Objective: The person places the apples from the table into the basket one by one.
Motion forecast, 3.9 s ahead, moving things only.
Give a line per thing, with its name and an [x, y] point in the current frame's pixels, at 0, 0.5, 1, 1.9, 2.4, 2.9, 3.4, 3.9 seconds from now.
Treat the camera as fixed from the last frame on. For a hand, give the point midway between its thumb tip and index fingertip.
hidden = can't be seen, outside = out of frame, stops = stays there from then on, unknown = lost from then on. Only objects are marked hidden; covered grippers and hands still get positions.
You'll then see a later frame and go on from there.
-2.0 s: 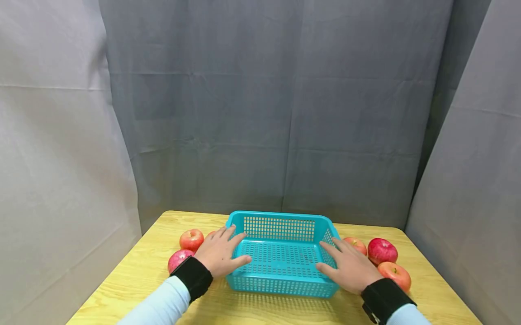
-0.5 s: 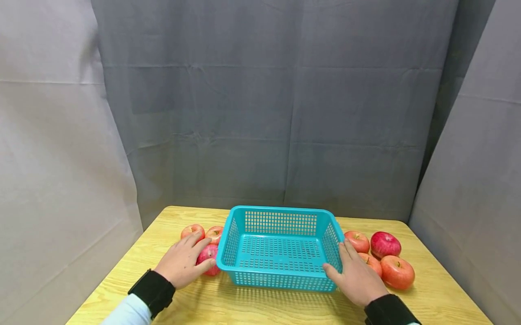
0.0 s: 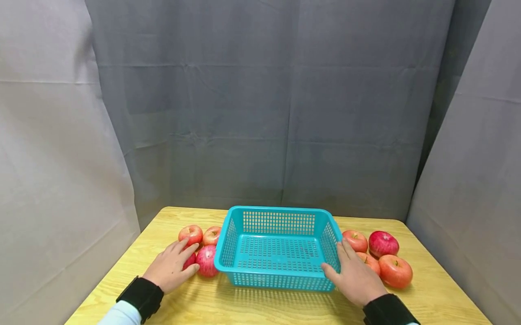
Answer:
dark red apple: [186, 259] [186, 259] [180, 260] [184, 248] [206, 225] [228, 214] [253, 212] [276, 210]
left hand: [208, 252] [206, 255] [198, 257] [199, 242] [218, 223] [240, 215] [265, 212] [286, 210]

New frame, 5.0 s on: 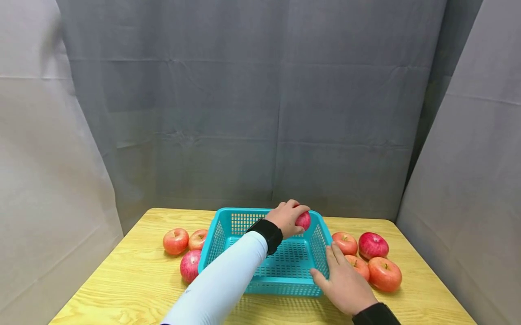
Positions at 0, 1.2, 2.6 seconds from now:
dark red apple: [300, 220] [305, 236] [302, 238]
left hand: [313, 220] [318, 233] [312, 228]

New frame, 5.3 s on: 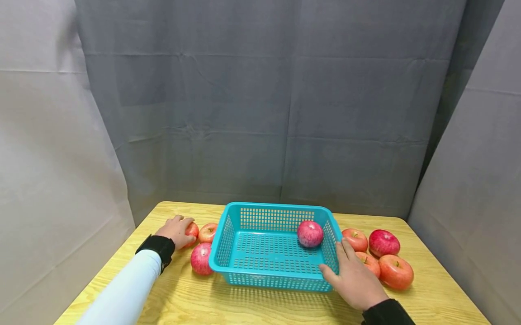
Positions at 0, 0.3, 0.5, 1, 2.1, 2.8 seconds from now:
orange-red apple: [188, 233] [188, 233] [188, 233] [188, 233] [190, 222] [211, 204]
left hand: [204, 227] [204, 228] [204, 228] [204, 229] [205, 217] [225, 203]

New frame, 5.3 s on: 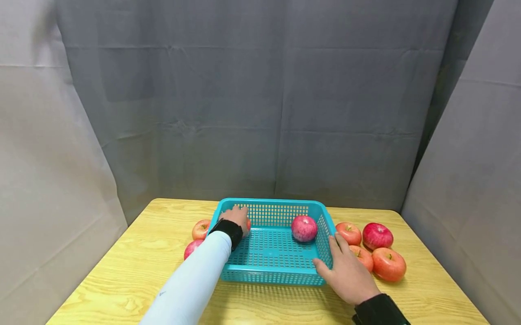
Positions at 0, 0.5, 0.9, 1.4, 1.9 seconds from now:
left hand: [254, 221] [255, 221] [254, 212] [249, 205] [234, 205]

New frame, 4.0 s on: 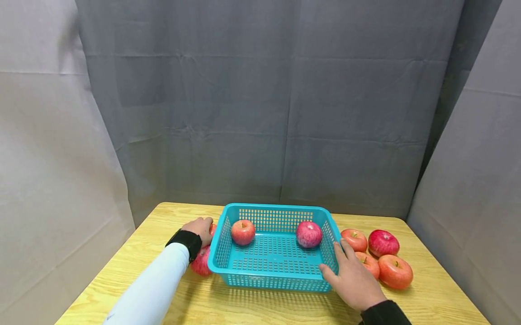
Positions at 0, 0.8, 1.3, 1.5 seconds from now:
orange-red apple: [209, 232] [202, 220] [210, 206] [218, 204]
left hand: [223, 228] [215, 216] [222, 203] [230, 202]

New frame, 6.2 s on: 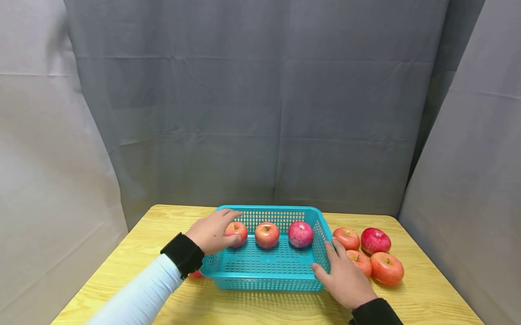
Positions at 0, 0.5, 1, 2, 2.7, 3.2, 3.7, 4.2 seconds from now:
dark red apple: [196, 270] [196, 270] [196, 270] [196, 261] [194, 253] [190, 230] [211, 217] [241, 220]
left hand: [249, 223] [221, 232] [212, 243] [218, 256] [210, 247] [205, 227] [225, 216] [254, 217]

